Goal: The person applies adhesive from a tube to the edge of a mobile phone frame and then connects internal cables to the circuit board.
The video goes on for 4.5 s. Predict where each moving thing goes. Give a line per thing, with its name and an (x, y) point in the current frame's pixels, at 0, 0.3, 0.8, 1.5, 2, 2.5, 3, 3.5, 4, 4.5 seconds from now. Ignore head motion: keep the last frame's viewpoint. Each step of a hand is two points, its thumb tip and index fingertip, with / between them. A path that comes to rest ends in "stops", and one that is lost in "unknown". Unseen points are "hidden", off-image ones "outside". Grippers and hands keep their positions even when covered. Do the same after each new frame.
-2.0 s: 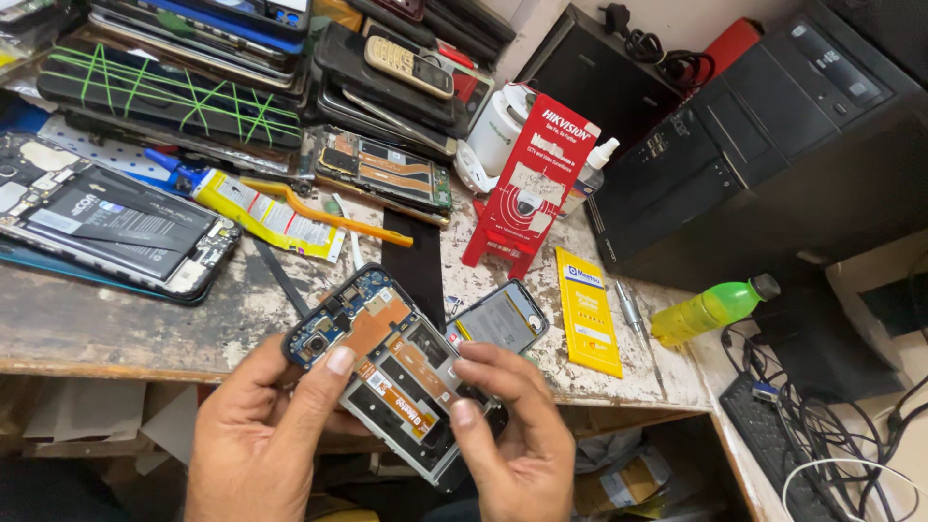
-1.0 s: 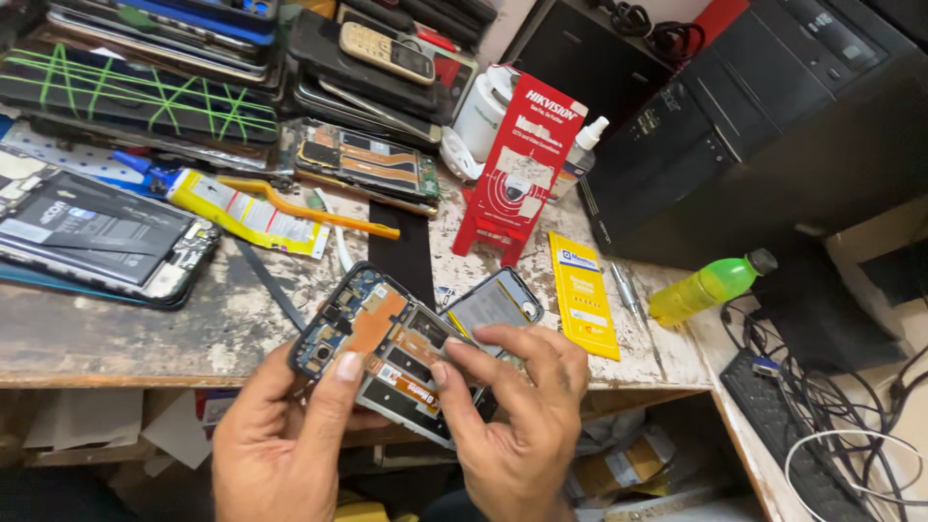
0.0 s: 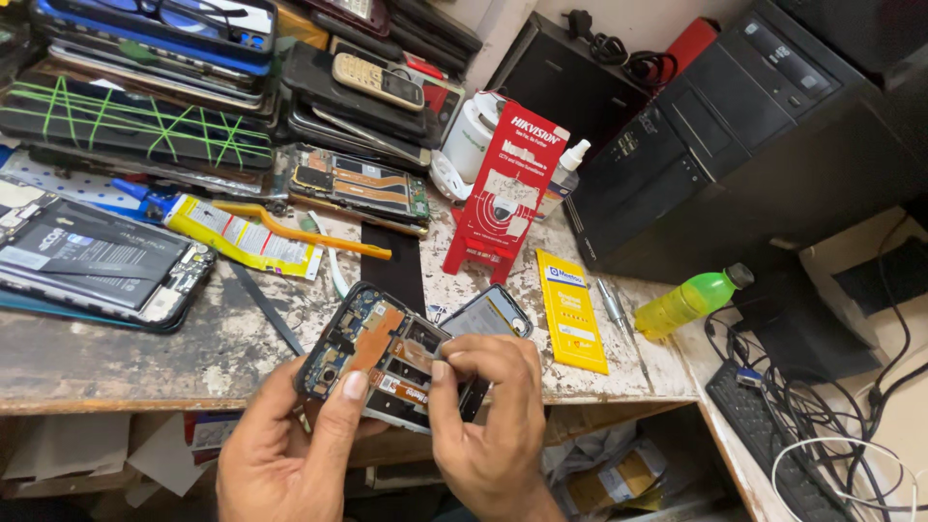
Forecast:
opened phone with exposed circuit board: (392, 360) (398, 365) (394, 372) (392, 383) (387, 369) stops
left hand: (354, 384)/(349, 348) (364, 388)/(358, 351) (363, 388)/(361, 352) (345, 376)/(357, 337) (348, 377)/(363, 351) (348, 373)/(364, 349) (350, 373)/(364, 350) (349, 374)/(365, 344) stops
right hand: (439, 364)/(457, 358) (437, 372)/(451, 356) (427, 394)/(435, 392) (435, 412)/(408, 379) (376, 407)/(391, 388) (374, 415)/(389, 382) (375, 410)/(385, 387) (390, 401)/(400, 374) (382, 410)/(390, 391) (385, 410)/(392, 376)

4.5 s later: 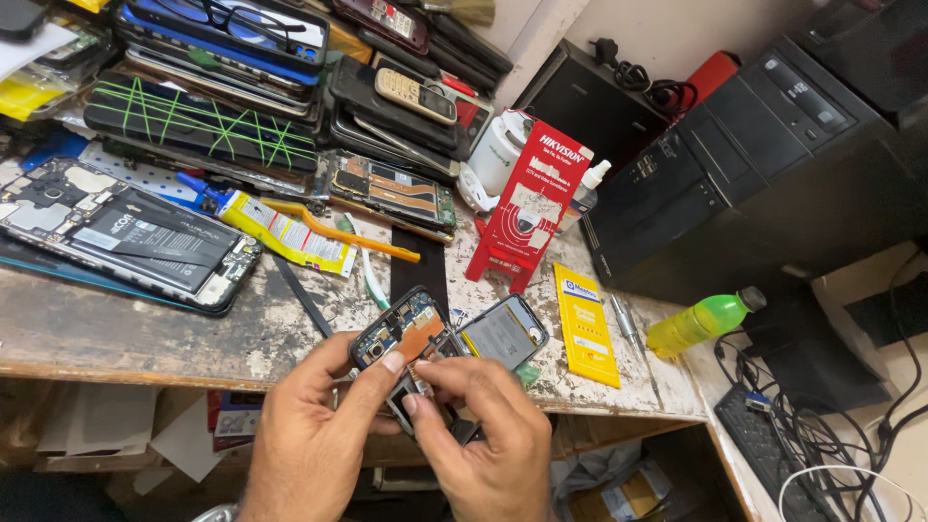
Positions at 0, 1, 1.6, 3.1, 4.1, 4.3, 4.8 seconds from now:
opened phone with exposed circuit board: (423, 364) (414, 368) (420, 371) (402, 387) (409, 417) (408, 420) (403, 432)
left hand: (391, 362)/(402, 337) (387, 364)/(385, 359) (392, 360)/(401, 340) (353, 354)/(372, 335) (365, 399)/(371, 371) (365, 400)/(372, 374) (353, 399)/(361, 374)
right hand: (416, 401)/(425, 369) (402, 422)/(396, 380) (422, 405)/(426, 371) (448, 410)/(483, 336) (405, 428)/(407, 396) (406, 424)/(396, 391) (394, 428)/(383, 396)

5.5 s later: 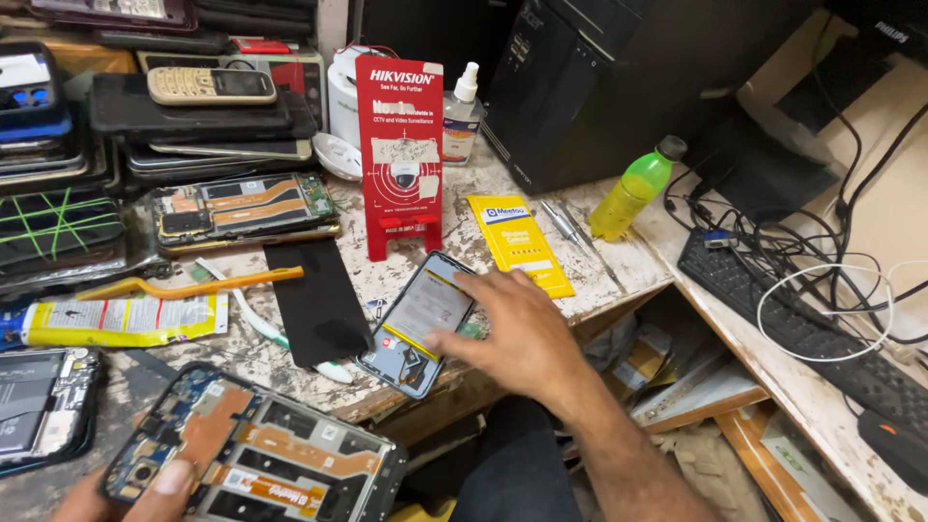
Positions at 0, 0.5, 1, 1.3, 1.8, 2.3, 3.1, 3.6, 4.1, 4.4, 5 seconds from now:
opened phone with exposed circuit board: (258, 457) (293, 465) (307, 461) (309, 464) (321, 450) (338, 447) (331, 453) (330, 461) (342, 472) stops
grey Oppo battery with yellow edges: (429, 310) (442, 299) (446, 290) (465, 257) (442, 335) (370, 450) (354, 472) (344, 488) (354, 508) stops
left hand: (180, 463)/(159, 436) (217, 468)/(220, 444) (225, 461)/(235, 426) (229, 449)/(253, 424) (236, 428)/(264, 402) (258, 429)/(283, 407) (261, 441)/(283, 406) (310, 474)/(294, 414) (329, 488)/(316, 429) (333, 488)/(317, 434) (338, 486)/(315, 431)
right hand: (430, 340)/(457, 276) (437, 301)/(442, 252) (455, 279)/(465, 255) (485, 235)/(483, 221) (460, 306)/(451, 267) (382, 422)/(370, 372) (359, 439)/(350, 403) (371, 447)/(361, 419) (377, 409)/(366, 384) stops

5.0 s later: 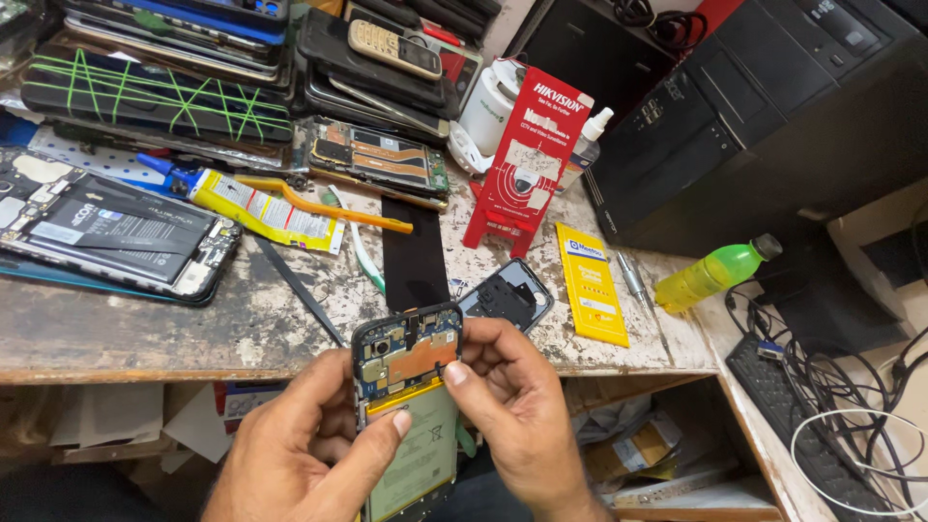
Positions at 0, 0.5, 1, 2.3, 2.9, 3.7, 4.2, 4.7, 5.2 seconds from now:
opened phone with exposed circuit board: (409, 410) (406, 410) (399, 410) (384, 436) (365, 422) (285, 386) (311, 389) (339, 395) (340, 391)
grey Oppo battery with yellow edges: (412, 451) (411, 449) (403, 446) (380, 475) (372, 458) (301, 425) (321, 426) (350, 425) (348, 422)
left hand: (396, 423)/(387, 369) (396, 426)/(384, 369) (390, 422)/(380, 368) (374, 422)/(382, 386) (350, 454)/(346, 392) (281, 400)/(277, 370) (306, 404)/(303, 370) (327, 402)/(326, 369) (330, 396)/(332, 362)
right hand: (455, 369)/(449, 338) (444, 367)/(441, 340) (444, 365)/(442, 326) (423, 417)/(432, 391) (411, 404)/(429, 385) (528, 335)/(525, 325) (501, 345)/(502, 337) (501, 349)/(502, 339) (511, 349)/(505, 340)

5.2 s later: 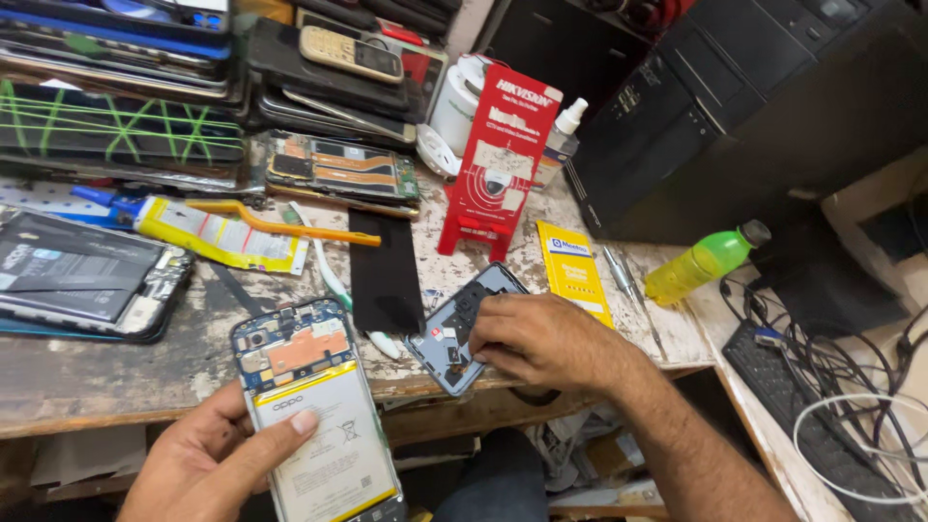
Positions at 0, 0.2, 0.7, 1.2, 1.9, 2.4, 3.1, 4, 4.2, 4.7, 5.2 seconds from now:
opened phone with exposed circuit board: (316, 413) (324, 417) (323, 416) (387, 415) (358, 400) (346, 387) (350, 403) (348, 412) (347, 412) (345, 416) (349, 419)
grey Oppo battery with yellow edges: (325, 445) (333, 446) (334, 444) (399, 469) (388, 432) (372, 404) (386, 416) (372, 425) stops
small orange flex cable: hidden hidden hidden hidden (356, 405) (361, 431) (388, 449) hidden hidden hidden hidden
left hand: (304, 420)/(307, 383) (298, 403)/(310, 382) (287, 384)/(315, 374) (347, 415)/(383, 386) (339, 399)/(349, 373) (268, 402)/(328, 362) (352, 431)/(347, 396) (336, 432)/(344, 389) (330, 433)/(343, 389) (316, 437)/(342, 396) (317, 439)/(340, 398)
right hand: (490, 360)/(482, 350) (488, 361)/(479, 354) (492, 351)/(491, 340) (377, 417)/(364, 412) (361, 443)/(364, 402) (383, 427)/(375, 406) (398, 463)/(386, 444) (378, 500)/(349, 469) (364, 514)/(335, 482) (359, 520)/(335, 488) (366, 517)/(335, 490)

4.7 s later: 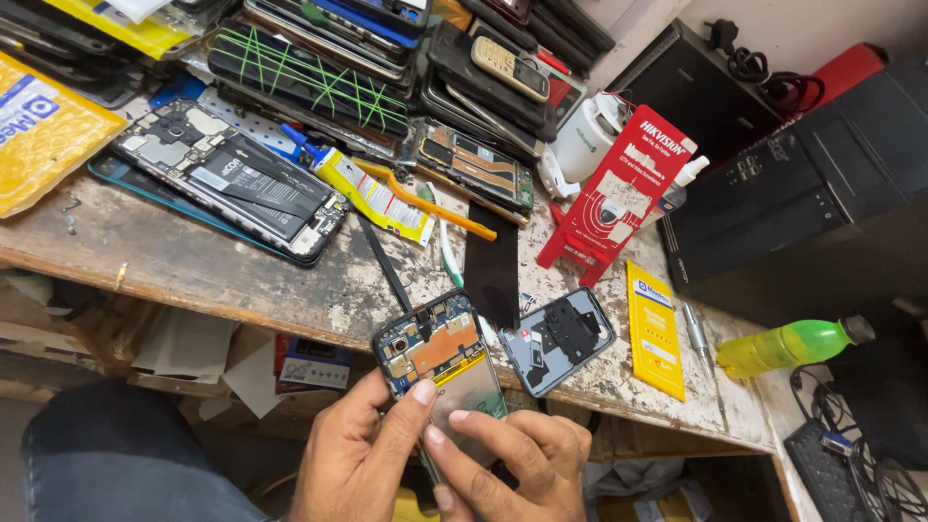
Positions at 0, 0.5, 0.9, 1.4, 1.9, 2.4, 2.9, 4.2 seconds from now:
opened phone with exposed circuit board: (448, 381) (451, 385) (454, 384) (462, 383) (455, 393) (409, 378) (409, 383) (407, 388)
grey Oppo battery with yellow edges: (467, 399) (468, 399) (471, 399) (479, 397) (474, 410) (428, 405) (417, 413) (412, 421)
black motherboard and camera cover plate: (571, 328) (571, 328) (571, 328) (571, 328) (571, 328) (571, 328) (563, 327) (608, 312)
left hand: (422, 391)/(443, 363) (423, 393)/(443, 365) (430, 398)/(452, 366) (436, 399)/(457, 368) (428, 403)/(452, 377) (380, 386)/(393, 344) (396, 419)/(394, 355) (404, 389)/(400, 350)
right hand: (439, 480)/(435, 440) (442, 480)/(432, 443) (448, 474)/(437, 443) (452, 471)/(442, 445) (436, 472)/(434, 449) (590, 369)/(599, 348) (573, 348)/(599, 330) (613, 347)/(630, 344)

